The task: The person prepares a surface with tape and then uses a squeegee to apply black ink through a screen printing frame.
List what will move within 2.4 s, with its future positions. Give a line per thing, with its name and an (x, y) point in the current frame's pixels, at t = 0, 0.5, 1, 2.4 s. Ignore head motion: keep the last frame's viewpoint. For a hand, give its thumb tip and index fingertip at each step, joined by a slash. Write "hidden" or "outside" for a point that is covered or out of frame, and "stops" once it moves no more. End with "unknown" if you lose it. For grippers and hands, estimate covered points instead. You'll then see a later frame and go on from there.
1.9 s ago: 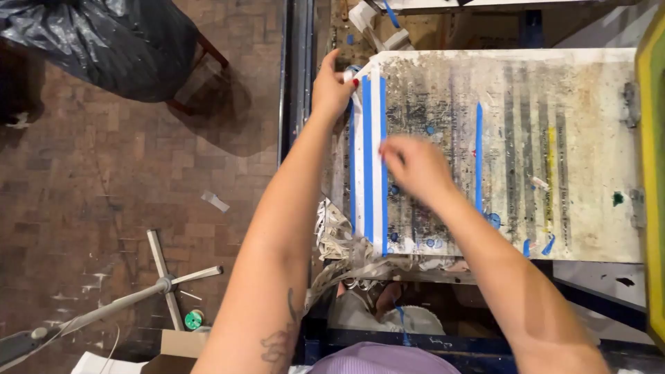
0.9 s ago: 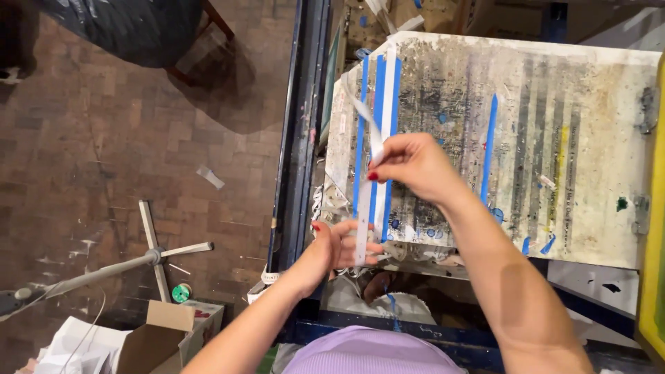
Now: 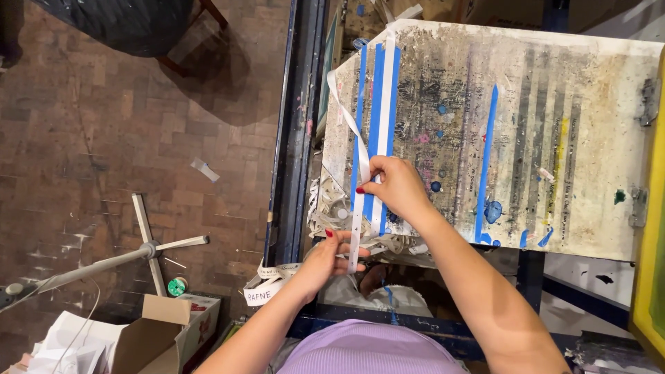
white ribbon strip: (364, 166) (363, 167) (361, 162) (370, 117)
left hand: (328, 225)/(360, 236) (331, 224)/(358, 235) (337, 190)/(337, 174) (379, 36)/outside
right hand: (360, 194)/(365, 183) (359, 193)/(365, 182) (360, 198)/(365, 182) (364, 196)/(364, 151)

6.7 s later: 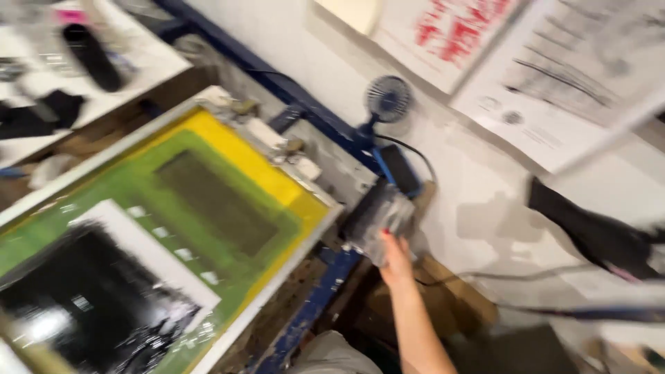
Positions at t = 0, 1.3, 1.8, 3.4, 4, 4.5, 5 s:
yellow-green screen printing frame: (156, 249) (156, 249) (156, 249) (156, 249) (156, 249) (168, 246) (179, 243)
metal squeegee: (379, 221) (50, 255) (109, 303) (112, 296) (100, 318) (23, 244) (67, 288)
left hand: outside/(181, 349) (38, 275)/(32, 264) (104, 330)/(97, 311) (105, 322)/(102, 300) outside unknown
right hand: (380, 228)/(382, 226) (56, 271)/(60, 237) (114, 327)/(120, 286) (120, 317)/(121, 279) (111, 331)/(114, 291) (42, 251)/(35, 223) (89, 293)/(89, 266)

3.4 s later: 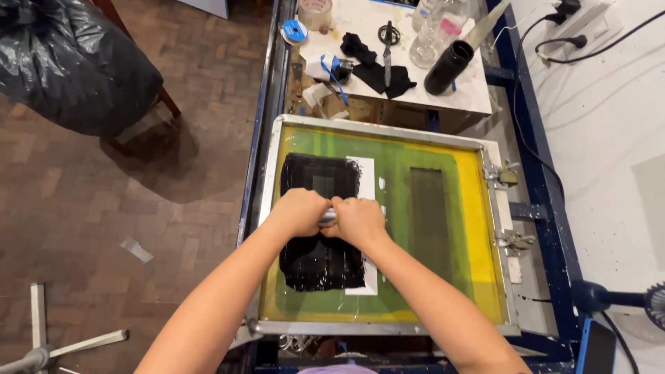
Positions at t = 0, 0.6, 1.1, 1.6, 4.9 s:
yellow-green screen printing frame: (382, 229) (382, 229) (381, 226) (379, 223) (451, 199)
metal squeegee: (328, 217) (323, 231) (317, 142) (319, 192) hidden
left hand: (313, 228)/(321, 213) (309, 312)/(305, 304) unknown
right hand: (321, 234)/(340, 212) (321, 242)/(342, 221) (320, 154)/(332, 136) (324, 205)/(339, 190) (504, 348)/(461, 344)

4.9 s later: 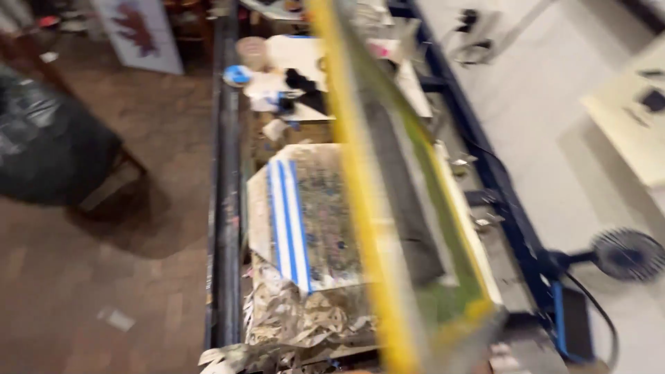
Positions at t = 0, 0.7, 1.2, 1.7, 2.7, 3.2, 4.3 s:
white ribbon strip: (295, 221) (295, 221) (294, 227) (319, 215) (287, 232) (287, 232) (284, 227)
yellow-green screen printing frame: (405, 197) (437, 175) stops
right hand: (483, 328)/(445, 334) (306, 311)/(298, 308) (308, 302)/(307, 309) (352, 318)/(350, 318) (297, 260)/(303, 257) (298, 265)/(304, 261) (301, 274)/(302, 263)

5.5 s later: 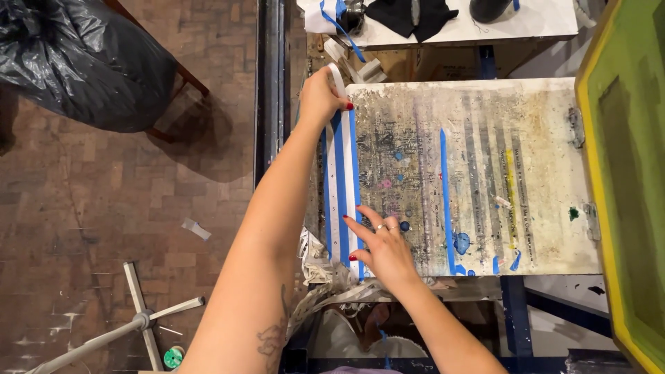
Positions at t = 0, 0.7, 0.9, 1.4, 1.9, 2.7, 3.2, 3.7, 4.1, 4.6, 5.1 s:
white ribbon strip: (332, 182) (332, 182) (332, 182) (330, 181) (333, 178) (322, 212) (322, 213) (322, 214) (325, 205) (333, 180) (335, 175)
left hand: (350, 105)/(330, 70) (353, 144)/(347, 109) (354, 138)/(344, 102) (333, 103)/(320, 77) (323, 171)/(317, 148) (320, 287)/(332, 281) (326, 291)/(336, 283) (324, 284)/(318, 261) (335, 176)/(338, 172) (334, 112)/(317, 62) (336, 114)/(318, 67)
right hand: (355, 253)/(347, 219) (356, 257)/(350, 238) (359, 276)/(355, 259) (341, 150)/(347, 126) (344, 156)/(342, 154) (332, 242)/(336, 240) (332, 243)/(335, 240) (334, 245)/(335, 238) (336, 248)/(336, 211) (338, 247)/(349, 188) (343, 247)/(336, 206)

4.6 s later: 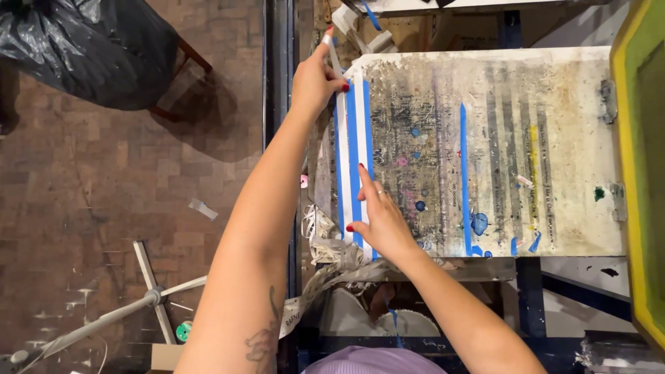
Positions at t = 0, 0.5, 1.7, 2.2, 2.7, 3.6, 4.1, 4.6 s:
yellow-green screen printing frame: (642, 161) (642, 161) (642, 161) (630, 170) outside (446, 267) (418, 240) (398, 222)
metal squeegee: (615, 348) (615, 348) (615, 348) (615, 348) (615, 348) (615, 348) (599, 339) (565, 274)
left hand: (345, 84)/(327, 29) (347, 86)/(329, 34) (344, 180)/(336, 192) (338, 269)/(347, 235) (279, 280)/(309, 244) (286, 308)/(307, 301) unknown
right hand: (349, 227)/(361, 165) (354, 226)/(347, 184) (476, 327)/(466, 317) (570, 330)/(542, 324) outside/(595, 348) outside/(531, 353) outside (587, 317)/(596, 297)

